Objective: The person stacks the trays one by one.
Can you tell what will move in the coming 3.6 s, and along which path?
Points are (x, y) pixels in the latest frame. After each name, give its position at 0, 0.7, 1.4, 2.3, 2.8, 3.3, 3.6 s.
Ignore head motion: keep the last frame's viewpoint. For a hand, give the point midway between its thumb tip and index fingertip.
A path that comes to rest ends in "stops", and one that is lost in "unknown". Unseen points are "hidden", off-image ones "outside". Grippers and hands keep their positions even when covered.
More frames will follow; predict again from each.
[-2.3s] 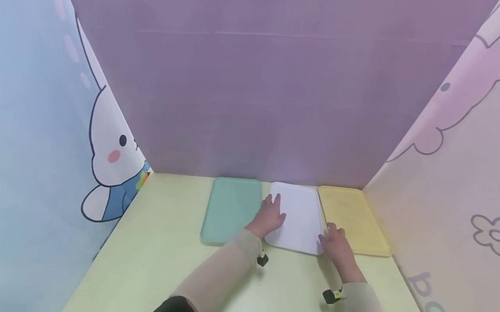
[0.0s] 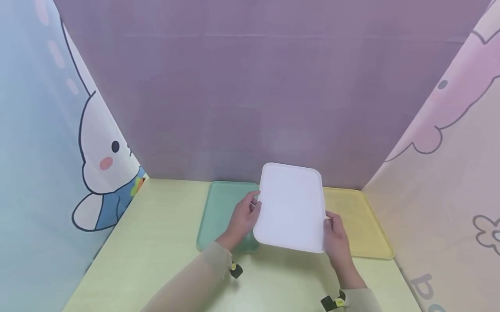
white tray: (291, 207) (249, 208) (233, 213) stops
left hand: (259, 198) (218, 202) (201, 207) stops
right hand: (324, 216) (281, 216) (263, 219) (259, 222) stops

